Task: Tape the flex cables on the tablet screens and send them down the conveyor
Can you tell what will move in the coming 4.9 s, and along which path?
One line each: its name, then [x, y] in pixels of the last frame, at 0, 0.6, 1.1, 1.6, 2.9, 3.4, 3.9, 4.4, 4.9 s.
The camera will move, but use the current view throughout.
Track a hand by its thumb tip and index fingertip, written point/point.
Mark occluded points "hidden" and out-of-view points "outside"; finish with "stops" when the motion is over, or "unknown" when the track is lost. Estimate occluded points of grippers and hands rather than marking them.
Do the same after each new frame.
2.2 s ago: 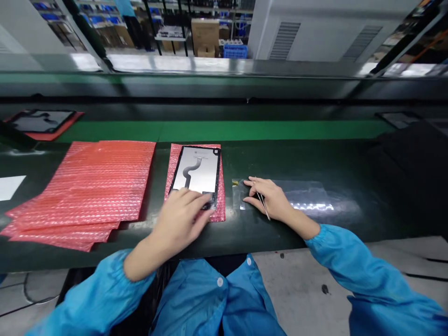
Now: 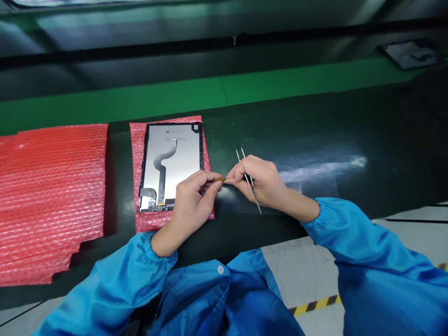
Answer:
metal tweezers: [249, 181] [272, 184] [262, 173] [260, 171] [257, 169] stops
small piece of yellow tape: [223, 180] [211, 178] [208, 177] [202, 176] [200, 175] [198, 176] [199, 176] stops
clear plastic backing film: [283, 189] [262, 189] [256, 190] [255, 190] [254, 192] [253, 192] [254, 192] [258, 192] [258, 192]
right hand: [229, 178]/[237, 183] [262, 181]/[238, 151] [230, 180]/[233, 176] [227, 182]/[233, 178] stops

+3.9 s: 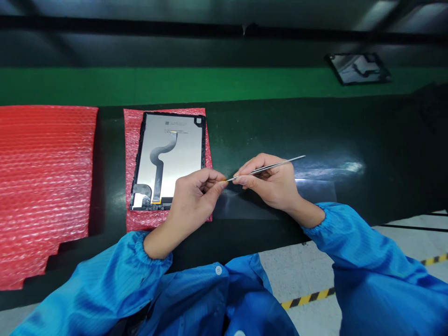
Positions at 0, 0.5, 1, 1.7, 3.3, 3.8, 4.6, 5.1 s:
metal tweezers: [267, 168] [269, 170] [269, 168] [267, 169] hidden [254, 148] [159, 152] [145, 156]
small piece of yellow tape: [224, 181] [226, 178] [225, 179] [225, 178] hidden [221, 172] [152, 194] [154, 195]
clear plastic backing film: [274, 200] [277, 199] [276, 199] [276, 199] [123, 236] outside hidden hidden
left hand: [228, 183]/[226, 183] [229, 182]/[226, 182] [229, 182]/[227, 182] [229, 183]/[227, 178] [134, 170]/[143, 159] outside [127, 189]/[150, 174] [129, 178]/[131, 172]

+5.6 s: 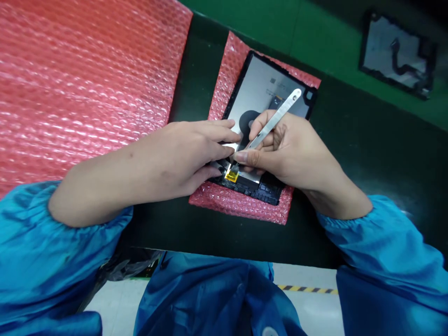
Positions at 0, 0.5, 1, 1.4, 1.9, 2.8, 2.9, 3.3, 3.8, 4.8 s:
tablet screen with flex cable: [265, 126] [265, 126] [265, 126] [265, 126] [265, 126] [265, 126] [265, 126] [265, 150] [281, 169] outside
red bubble wrap sleeve: [255, 133] [255, 133] [255, 133] [255, 133] [255, 133] [255, 133] [255, 133] [252, 157] [256, 181] outside
metal tweezers: [270, 126] [268, 128] [268, 129] [268, 129] [314, 109] [360, 166] [345, 169] hidden hidden [384, 102]
small piece of yellow tape: [232, 175] [231, 175] [233, 175] [231, 175] [231, 178] [231, 178] [231, 178] [234, 181] [237, 184] hidden
left hand: [241, 163]/[241, 164] [229, 166]/[233, 167] unknown
right hand: [227, 160]/[250, 139] [229, 162]/[250, 141] [229, 161]/[251, 143] [227, 161]/[248, 141] [256, 134]/[279, 124] [354, 160]/[341, 147] [345, 161]/[329, 146] [298, 113]/[312, 93] [343, 113]/[347, 107] [377, 93]/[369, 89]

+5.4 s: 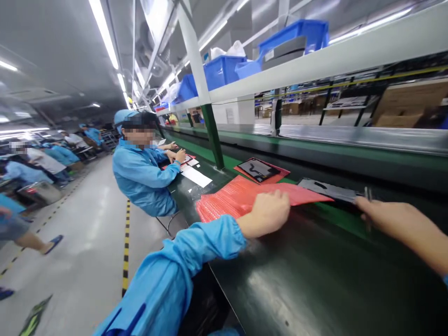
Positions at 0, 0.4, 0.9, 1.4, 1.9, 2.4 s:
metal tweezers: outside [440, 199] outside outside [389, 238] outside
tablet screen with flex cable: [388, 210] [383, 192] [414, 182] [374, 187] [340, 205] [330, 202]
red bubble wrap sleeve: [280, 195] [342, 213] [361, 217] [351, 217] [332, 211] [324, 207]
left hand: [283, 208]/[282, 206] [360, 240]/[358, 239] [390, 240]/[371, 224] [308, 201]/[323, 202] [320, 220]/[319, 222] [324, 215]/[320, 207]

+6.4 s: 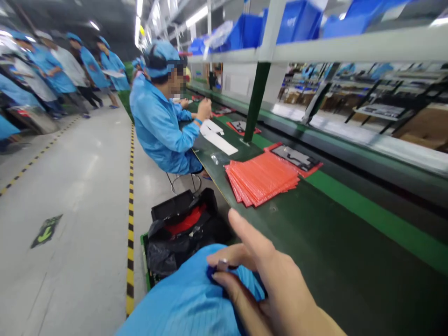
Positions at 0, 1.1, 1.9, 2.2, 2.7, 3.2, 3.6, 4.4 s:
red bubble wrap sleeve: [265, 176] [265, 176] [265, 176] [265, 176] [263, 181] [400, 228] outside outside

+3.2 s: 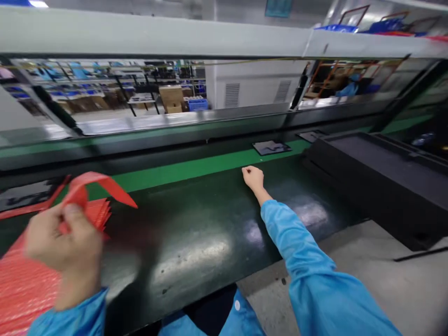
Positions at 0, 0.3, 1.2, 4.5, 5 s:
red bubble wrap sleeve: [135, 189] [213, 139] [193, 156] hidden [189, 166]
tablet screen with flex cable: [271, 147] [271, 147] [257, 147] hidden [188, 159]
red bubble wrap sleeve: [35, 271] [35, 271] [35, 271] [264, 204] [246, 154]
right hand: [244, 170]/[243, 172] [249, 163]/[249, 165] [247, 156]/[245, 153] [269, 200]/[271, 202] [267, 150]/[268, 153]

